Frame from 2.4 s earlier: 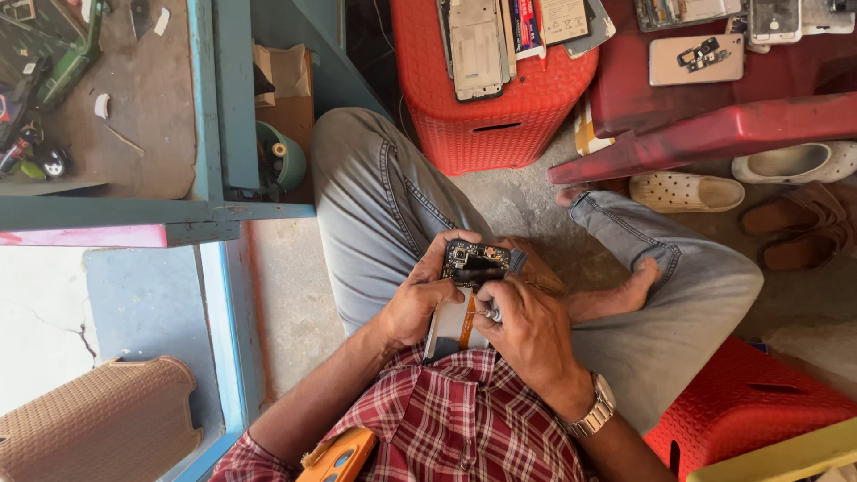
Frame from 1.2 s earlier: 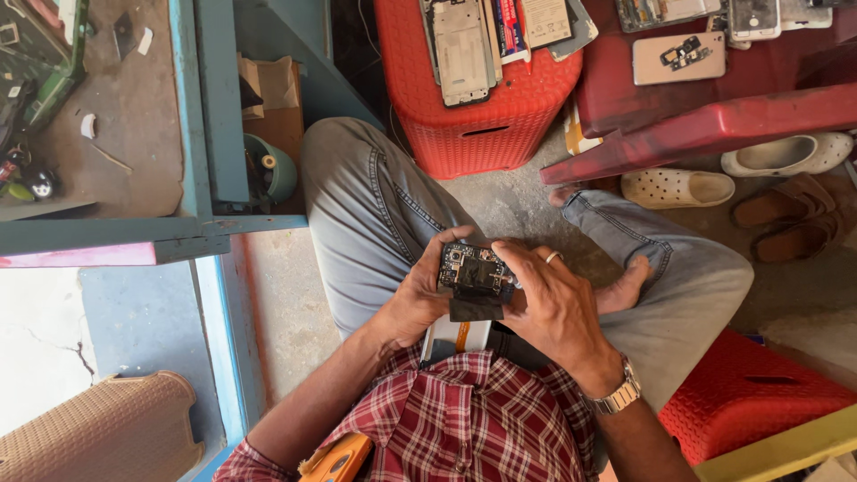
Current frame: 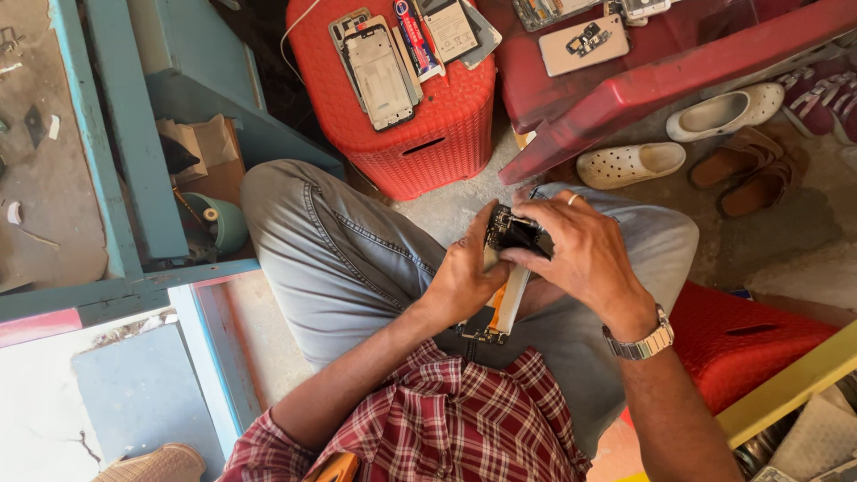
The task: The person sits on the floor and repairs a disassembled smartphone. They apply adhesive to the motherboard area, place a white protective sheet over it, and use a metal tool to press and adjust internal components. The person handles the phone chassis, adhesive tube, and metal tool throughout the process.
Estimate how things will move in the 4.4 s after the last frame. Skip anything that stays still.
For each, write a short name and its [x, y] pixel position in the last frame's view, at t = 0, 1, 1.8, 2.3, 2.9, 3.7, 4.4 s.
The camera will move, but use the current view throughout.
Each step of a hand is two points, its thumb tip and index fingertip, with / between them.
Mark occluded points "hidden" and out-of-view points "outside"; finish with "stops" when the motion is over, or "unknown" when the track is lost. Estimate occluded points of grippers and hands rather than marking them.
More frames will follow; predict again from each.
disassembled smartphone chassis with motherboard: [503, 277] [485, 250] [476, 250] [470, 260] [470, 262] [415, 238] [415, 239]
small silver screwdriver: hidden [537, 205] [531, 219] [530, 221] [523, 223] [467, 136] [452, 41]
left hand: [508, 262]/[490, 195] [476, 237]/[466, 177] [469, 242]/[466, 191] [457, 248]/[462, 193] [466, 253]/[467, 224] [408, 220]/[408, 207] [415, 221]/[415, 208]
right hand: [510, 254]/[519, 206] [507, 246]/[534, 180] [494, 233]/[511, 192] [490, 238]/[514, 202] [494, 243]/[502, 227] [463, 145]/[472, 137] [456, 54]/[461, 43]

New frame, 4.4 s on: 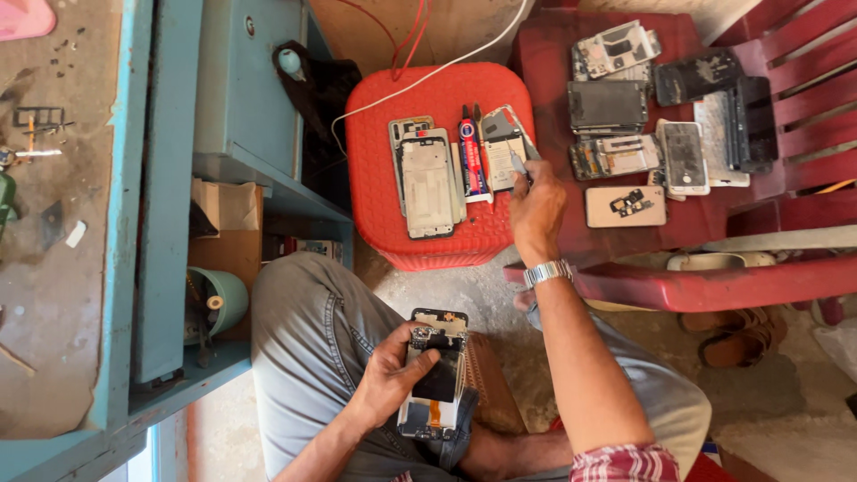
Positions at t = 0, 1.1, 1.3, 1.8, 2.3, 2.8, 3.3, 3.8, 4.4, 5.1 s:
disassembled smartphone chassis with motherboard: [433, 375] [433, 376] [432, 374] [424, 373] [428, 425] [429, 456] stops
small silver screwdriver: [518, 163] hidden hidden [478, 167] stops
red and blue adhesive tube: [473, 159] [461, 151] [457, 146] [491, 128] [522, 365] [503, 443] [508, 433] [511, 442] [508, 432] [503, 433]
left hand: [438, 354]/[440, 337] [435, 356]/[437, 337] [433, 354]/[438, 333] [413, 340]/[432, 332] [419, 379]/[434, 392] [433, 417]/[445, 411] [432, 430]/[448, 420] [436, 429]/[446, 422] [433, 427]/[441, 421] [439, 434]/[441, 425]
right hand: [518, 173]/[527, 165] [460, 175]/[485, 164] [457, 167]/[473, 164] [517, 139]/[512, 144] [564, 382]/[538, 356] [538, 451]/[525, 422] [531, 436]/[539, 401] [538, 446]/[563, 410] [527, 437]/[533, 405] [512, 441]/[524, 404]

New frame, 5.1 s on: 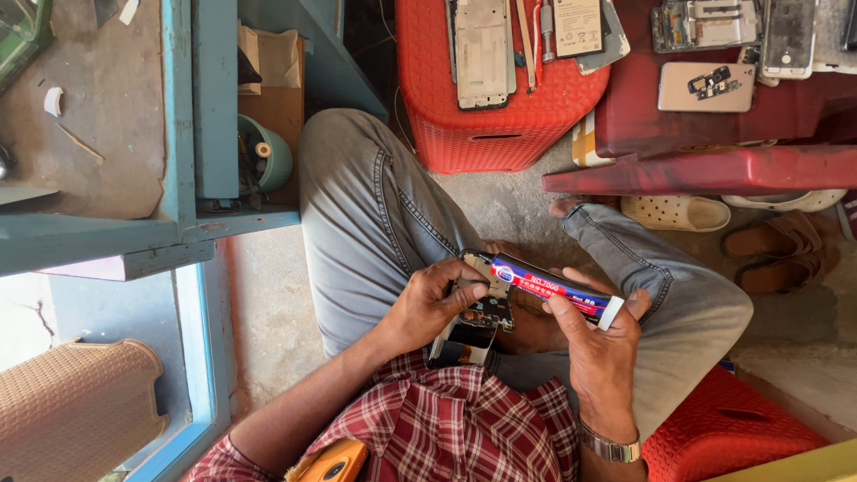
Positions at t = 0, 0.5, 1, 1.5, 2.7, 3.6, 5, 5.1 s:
disassembled smartphone chassis with motherboard: [473, 312] [473, 310] [474, 309] [473, 308] [472, 308] [468, 307] [464, 277] [463, 276]
red and blue adhesive tube: [550, 289] [545, 296] [576, 301] [567, 301] [566, 302] [566, 304] outside outside
left hand: [483, 290]/[482, 288] [483, 290]/[483, 286] [473, 287]/[484, 284] [472, 287]/[484, 281] [472, 286]/[480, 278] [472, 285]/[474, 275] [461, 262]/[471, 249] [460, 264]/[470, 250]
right hand: [555, 304]/[570, 273] [547, 311]/[564, 280] [608, 307]/[620, 290] [595, 305]/[624, 286] [593, 306]/[623, 290] [592, 308]/[614, 288] outside outside

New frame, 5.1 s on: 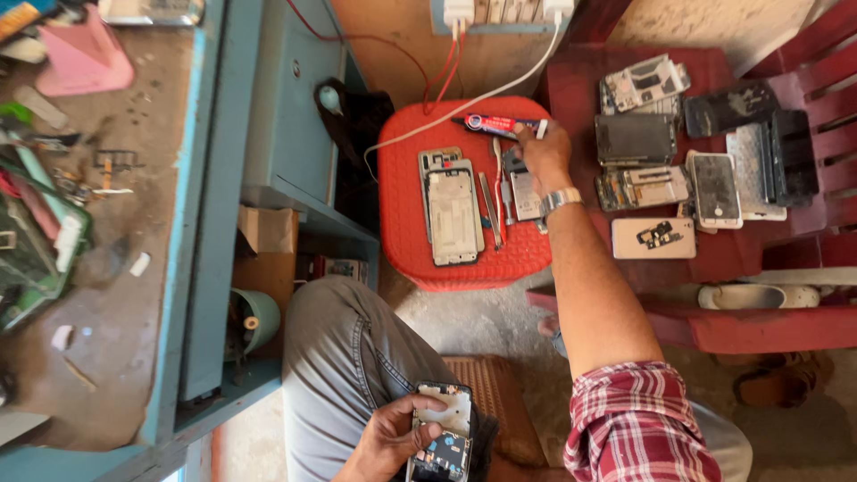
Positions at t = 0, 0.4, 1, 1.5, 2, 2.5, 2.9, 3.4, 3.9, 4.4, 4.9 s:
disassembled smartphone chassis with motherboard: [439, 442] [441, 443] [447, 441] [446, 441] [443, 441] [463, 431] [464, 475] stops
left hand: [436, 428]/[446, 409] [438, 429]/[443, 418] [444, 420]/[450, 408] [445, 421]/[449, 408] [442, 420]/[448, 406] [460, 416]/[457, 404] [464, 454]/[465, 445] [468, 462]/[475, 442] [467, 461]/[477, 438] [462, 456]/[463, 446] [462, 462]/[442, 448]
right hand: [517, 127]/[521, 127] [533, 148]/[551, 136] [530, 254]/[533, 249] [526, 255]/[527, 246] [527, 254]/[529, 250] [508, 364]/[510, 355] [476, 443]/[482, 433] [477, 451]/[485, 446] [479, 452]/[485, 441] [497, 448]/[504, 435] [477, 456]/[483, 442]

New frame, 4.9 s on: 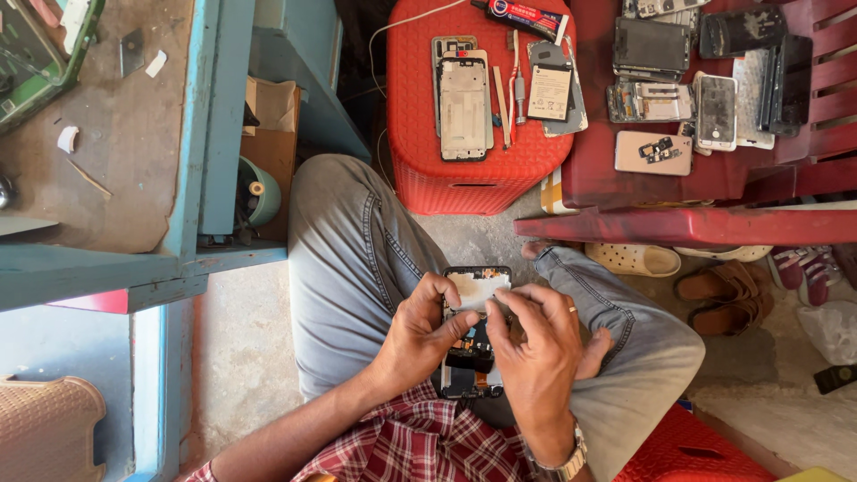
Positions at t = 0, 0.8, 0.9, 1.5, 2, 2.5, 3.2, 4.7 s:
right hand: [493, 305]/[503, 289] [491, 306]/[498, 287] [490, 306]/[495, 289] [499, 309]/[509, 296] [490, 308]/[500, 295] [491, 306]/[502, 293] [492, 312]/[491, 296] [496, 329]/[502, 320]

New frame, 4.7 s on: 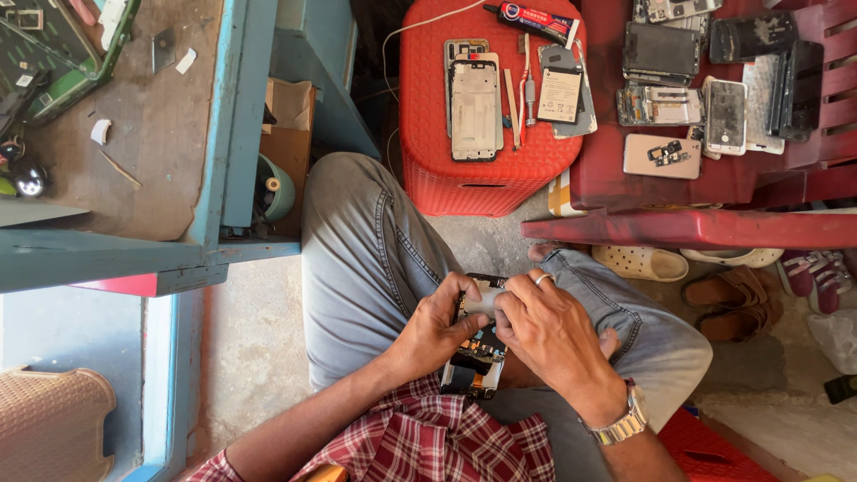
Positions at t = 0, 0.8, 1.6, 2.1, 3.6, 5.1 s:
left hand: [484, 319]/[471, 298] [483, 314]/[485, 299] [488, 309]/[493, 307] [487, 316]/[488, 320] [485, 322]/[485, 326] [483, 314]/[491, 321]
right hand: [504, 327]/[511, 318] [534, 302]/[529, 302] [499, 315]/[500, 314] [503, 329]/[503, 310] [495, 330]/[501, 325] [497, 329]/[503, 324]

